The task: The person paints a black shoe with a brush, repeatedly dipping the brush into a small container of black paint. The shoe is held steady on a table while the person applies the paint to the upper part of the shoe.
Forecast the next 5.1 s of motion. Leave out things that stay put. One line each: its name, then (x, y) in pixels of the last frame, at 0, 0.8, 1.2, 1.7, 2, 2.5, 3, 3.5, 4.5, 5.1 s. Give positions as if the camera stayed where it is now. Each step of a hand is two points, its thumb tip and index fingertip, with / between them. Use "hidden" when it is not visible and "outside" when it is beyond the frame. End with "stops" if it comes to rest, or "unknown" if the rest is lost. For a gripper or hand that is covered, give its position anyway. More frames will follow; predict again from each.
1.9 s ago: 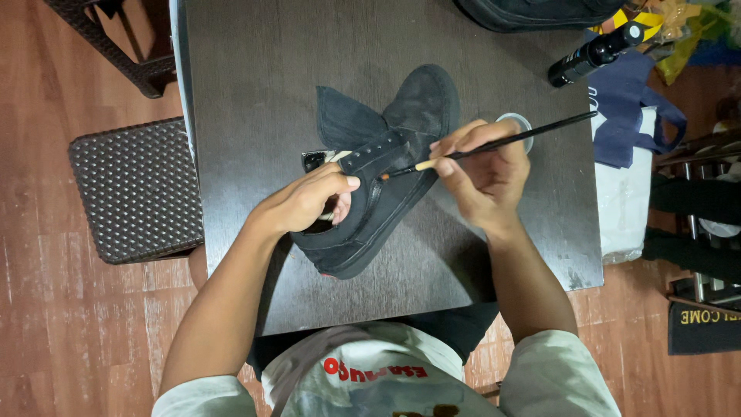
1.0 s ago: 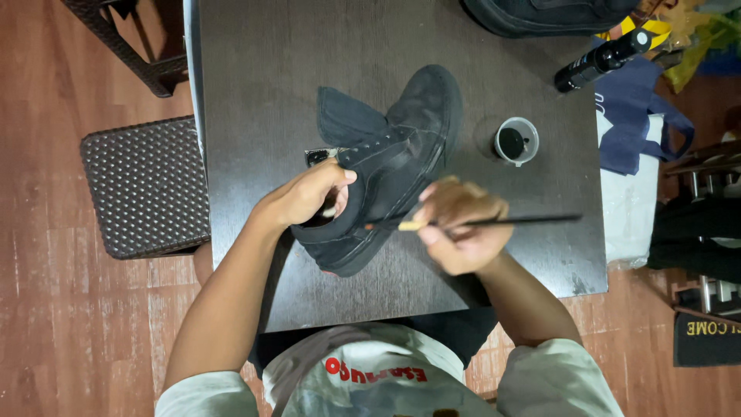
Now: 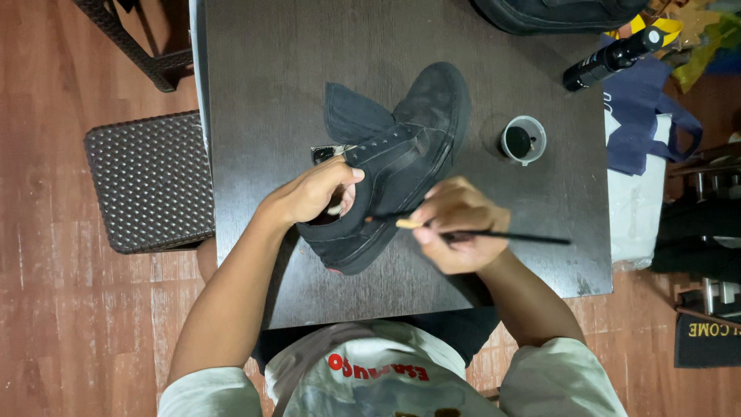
thin black-handled paintbrush: (468, 231) (469, 226) (474, 228) (457, 246) (459, 241) (456, 244) (484, 207) (479, 205) (454, 228) (477, 188)
right hand: (418, 227)/(434, 229) (419, 224)/(433, 224) (420, 227)/(437, 226) (404, 242)/(420, 244) (405, 239)/(420, 240) (404, 241)/(418, 241) (430, 216)/(452, 209) (423, 212)/(444, 208) (401, 231)/(418, 231) (420, 197)/(443, 191)

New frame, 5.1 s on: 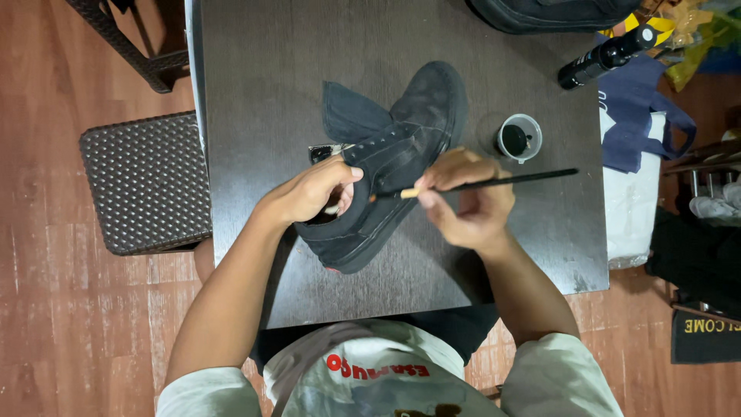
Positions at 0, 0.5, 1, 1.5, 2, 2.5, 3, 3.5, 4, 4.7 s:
thin black-handled paintbrush: (474, 185) (482, 169) (489, 159) (457, 230) (472, 234) (460, 224) (608, 147) (618, 108) (605, 105) (637, 138)
left hand: (362, 175)/(351, 204) (361, 174)/(351, 201) (361, 176)/(352, 200) (361, 175)/(351, 198) (360, 176)/(352, 202) (361, 174)/(351, 199) (361, 172)/(337, 217) (361, 170)/(343, 204) (363, 172)/(344, 207) (369, 174)/(350, 211)
right hand: (417, 194)/(439, 189) (426, 178)/(447, 173) (438, 162)/(459, 161) (405, 228)/(419, 232) (414, 235)/(432, 237) (405, 229)/(425, 231) (586, 137)/(613, 142) (581, 113)/(596, 110) (565, 114)/(579, 107) (573, 123)/(588, 124)

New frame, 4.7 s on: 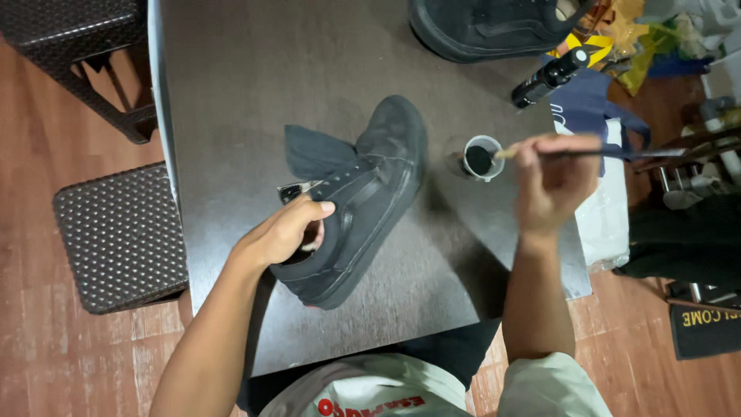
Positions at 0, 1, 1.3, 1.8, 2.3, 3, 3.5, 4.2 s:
thin black-handled paintbrush: (579, 153) (466, 194) (450, 206) (451, 197) (455, 193) (474, 181) (459, 186) (441, 207)
right hand: (519, 143)/(534, 143) (421, 199)/(438, 198) (405, 215)/(421, 211) (408, 206)/(425, 203) (411, 200)/(428, 196) (429, 184)/(447, 182) (413, 188)/(433, 186) (396, 222)/(410, 216)

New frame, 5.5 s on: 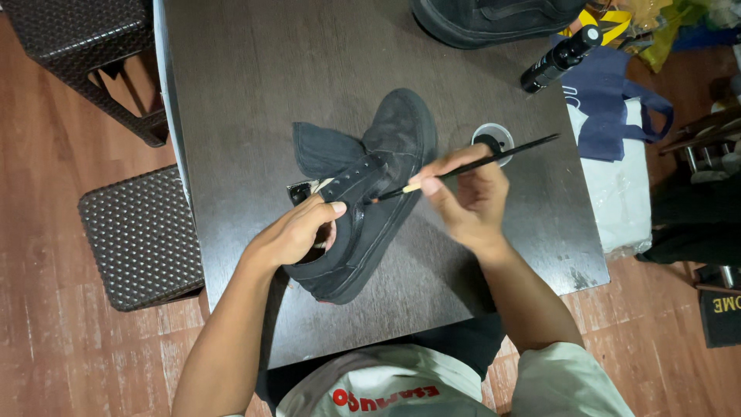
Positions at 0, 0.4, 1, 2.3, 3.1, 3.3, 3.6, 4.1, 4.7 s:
thin black-handled paintbrush: (465, 168) (464, 169) (565, 140) (561, 113) (467, 206) (461, 210) (471, 201) (459, 208) (461, 192)
left hand: (346, 209)/(336, 241) (344, 207)/(335, 236) (338, 208)/(330, 238) (346, 211)/(346, 236) (355, 213)/(339, 258) (361, 214)/(342, 258) (357, 214)/(340, 257) stops
right hand: (421, 177)/(437, 170) (422, 176)/(438, 168) (518, 139)/(531, 137) (519, 129)/(529, 123) (413, 221)/(428, 214) (409, 226)/(425, 219) (420, 217)/(434, 208) (407, 224)/(422, 216) (413, 205)/(427, 199)

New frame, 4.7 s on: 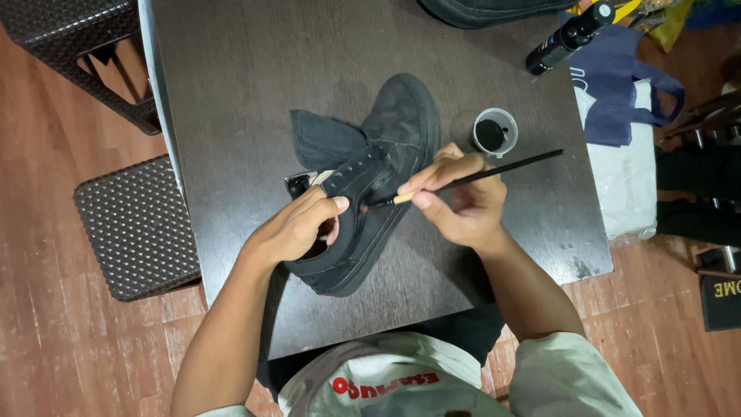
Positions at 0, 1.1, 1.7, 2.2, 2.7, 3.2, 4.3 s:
thin black-handled paintbrush: (462, 181) (461, 170) (469, 158) (460, 166) (483, 159) (457, 196) (477, 163)
left hand: (351, 201)/(336, 244) (350, 202)/(335, 248) (351, 201)/(334, 247) (349, 202)/(336, 247) (349, 202)/(338, 241) (345, 200)/(338, 228) (341, 201)/(339, 229)
right hand: (411, 194)/(426, 187) (409, 185)/(428, 178) (423, 169)/(439, 165) (408, 179)/(425, 172) (435, 168)/(448, 166) (402, 209)/(417, 204) (428, 172)/(443, 169)

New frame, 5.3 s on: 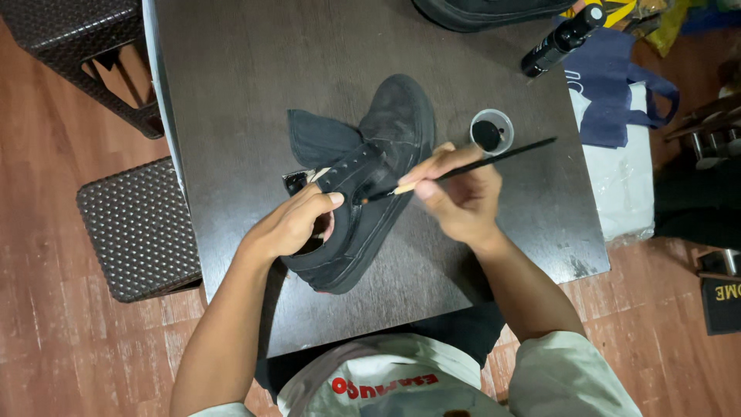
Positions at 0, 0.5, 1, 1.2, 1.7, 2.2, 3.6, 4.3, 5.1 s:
thin black-handled paintbrush: (460, 170) (455, 161) (462, 156) (474, 160) (452, 177) (450, 186) (465, 159) (479, 150) (472, 165)
left hand: (342, 197)/(340, 227) (346, 198)/(335, 234) (346, 198)/(333, 240) (347, 199)/(331, 242) (347, 199)/(338, 237) (342, 197)/(336, 223) (329, 202)/(346, 196) stops
right hand: (412, 180)/(426, 174) (410, 170)/(424, 165) (416, 164)/(430, 158) (426, 168)/(443, 165) (403, 190)/(419, 183) (399, 199)/(416, 194) (417, 164)/(433, 164) (430, 154)/(442, 154) (417, 169)/(430, 167)

